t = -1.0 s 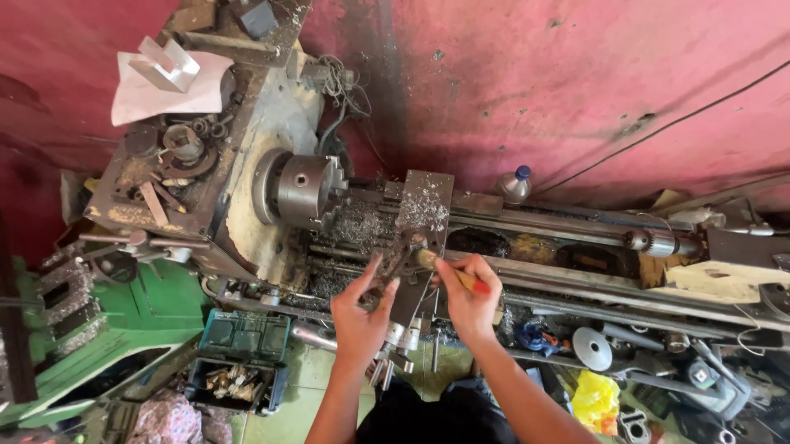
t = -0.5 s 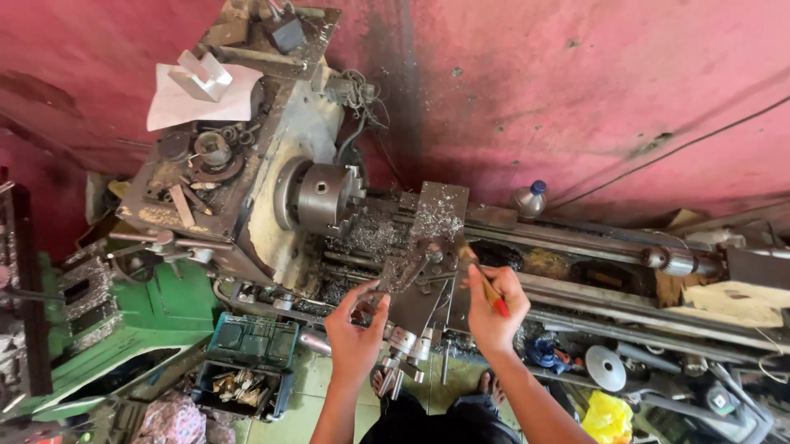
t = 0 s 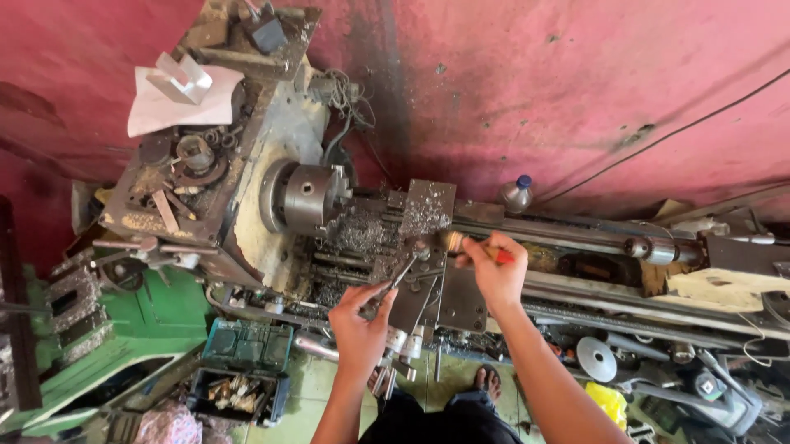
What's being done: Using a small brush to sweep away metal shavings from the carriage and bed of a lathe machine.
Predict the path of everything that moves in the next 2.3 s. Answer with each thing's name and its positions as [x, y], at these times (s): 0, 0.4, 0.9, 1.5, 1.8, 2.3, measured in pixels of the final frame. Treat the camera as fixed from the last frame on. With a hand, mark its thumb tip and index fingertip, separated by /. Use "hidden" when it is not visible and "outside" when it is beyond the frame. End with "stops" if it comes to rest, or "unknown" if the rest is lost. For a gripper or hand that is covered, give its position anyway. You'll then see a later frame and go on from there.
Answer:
small brush with red-tipped wooden handle: [475, 248] [471, 231] [457, 245] [425, 306] [483, 269] [445, 288]
left hand: [395, 295]/[389, 282] [393, 293]/[388, 277] [391, 296]/[391, 284] [359, 280]/[361, 271] [409, 267]/[408, 264] [363, 265]/[378, 269]
right hand: [464, 239]/[475, 259] [457, 233]/[468, 238] [446, 244]/[462, 248] [401, 305]/[418, 319] [474, 264]/[495, 294] [425, 281]/[454, 309]

